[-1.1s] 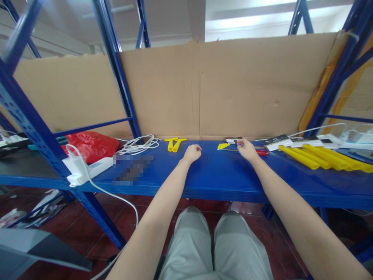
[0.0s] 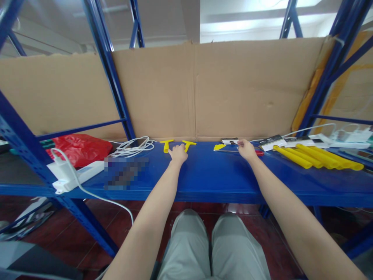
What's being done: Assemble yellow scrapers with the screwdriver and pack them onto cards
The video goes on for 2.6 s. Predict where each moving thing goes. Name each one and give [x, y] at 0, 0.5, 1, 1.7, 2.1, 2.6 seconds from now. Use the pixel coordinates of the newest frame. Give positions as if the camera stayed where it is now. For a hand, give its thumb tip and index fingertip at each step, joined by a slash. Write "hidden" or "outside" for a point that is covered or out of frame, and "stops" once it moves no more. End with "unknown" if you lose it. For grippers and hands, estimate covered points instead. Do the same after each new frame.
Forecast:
yellow T-shaped scraper handle: [186, 147] [193, 149] [193, 151] [193, 151] [192, 153] [190, 154]
left hand: [183, 153]/[185, 149] [187, 153]/[189, 150] [185, 153]/[186, 146] [187, 155]/[193, 148] [185, 156]/[188, 152] [185, 155]/[186, 151]
right hand: [239, 147]/[235, 144] [247, 150]/[245, 149] [245, 153]/[244, 152] [251, 151]/[251, 148] [255, 153]/[254, 149] [251, 154]/[243, 148]

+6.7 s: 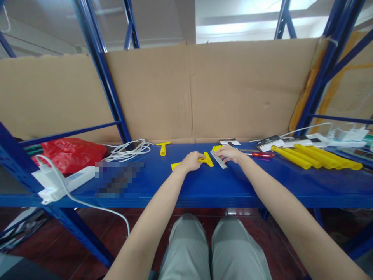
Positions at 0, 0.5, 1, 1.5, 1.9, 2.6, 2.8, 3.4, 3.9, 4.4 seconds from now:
metal scraper blade: [219, 159] [215, 158] [215, 159] [215, 159] [218, 160] [217, 159] [215, 159] [210, 155] stops
left hand: [201, 160]/[205, 157] [204, 161]/[209, 158] [205, 162]/[213, 157] [207, 161]/[214, 158] [208, 161]/[215, 157] [208, 161]/[215, 157] [208, 161]/[215, 156] [204, 160]/[209, 155] stops
right hand: [214, 155]/[215, 155] [211, 154]/[213, 154] [213, 155]/[212, 155] [212, 154]/[211, 154] [210, 152]/[211, 152] [212, 153]/[212, 151] [210, 152]/[212, 152] [210, 155]/[209, 155] [208, 161]/[210, 159] [206, 160]/[210, 160]

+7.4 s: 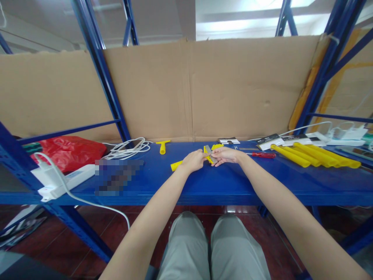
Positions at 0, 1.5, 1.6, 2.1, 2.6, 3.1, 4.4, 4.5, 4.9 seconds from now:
metal scraper blade: [211, 154] [212, 160] stops
yellow plastic clamp plate: [216, 147] [216, 147] [216, 147] [215, 148] [213, 148] [213, 148] [219, 143] [220, 144] [214, 154]
right hand: [209, 156]/[210, 156] [227, 149]/[223, 149] [227, 149]/[223, 149] [219, 150]/[214, 148] [218, 151]/[214, 153] [218, 151]/[216, 154] [219, 142]/[215, 141] [218, 142]/[216, 139] [213, 153]/[213, 149]

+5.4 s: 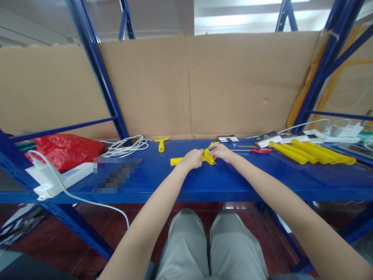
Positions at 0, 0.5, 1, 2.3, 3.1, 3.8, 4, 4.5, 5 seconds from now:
yellow plastic clamp plate: [209, 157] [209, 158] hidden [212, 153] [215, 156] [215, 157] stops
small metal screw: hidden hidden [235, 145] hidden hidden [232, 148] [229, 146] [215, 149] [214, 152]
right hand: [208, 154]/[208, 149] [207, 154]/[208, 150] [211, 147]/[212, 147] [237, 145]/[233, 143] [236, 148]/[233, 146] [232, 149]/[231, 149] [230, 147]/[228, 148] [214, 149]/[215, 150] [214, 150]/[213, 152]

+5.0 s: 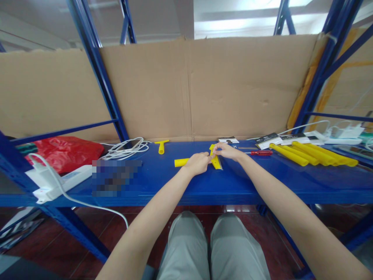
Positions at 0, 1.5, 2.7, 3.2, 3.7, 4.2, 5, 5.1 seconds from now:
yellow plastic clamp plate: [216, 162] [217, 163] [211, 153] stops
left hand: [210, 161]/[215, 156] [211, 162]/[215, 158] [205, 155]/[210, 149] [204, 155]/[211, 149] [205, 155]/[210, 146] [205, 156]/[208, 146] [203, 156]/[210, 149] [203, 156]/[210, 149]
right hand: [214, 152]/[213, 154] [215, 152]/[213, 152] [210, 152]/[212, 151] [209, 153]/[212, 151] [207, 154]/[206, 152] [207, 153]/[206, 154] [228, 142]/[226, 144] [238, 144]/[235, 142]

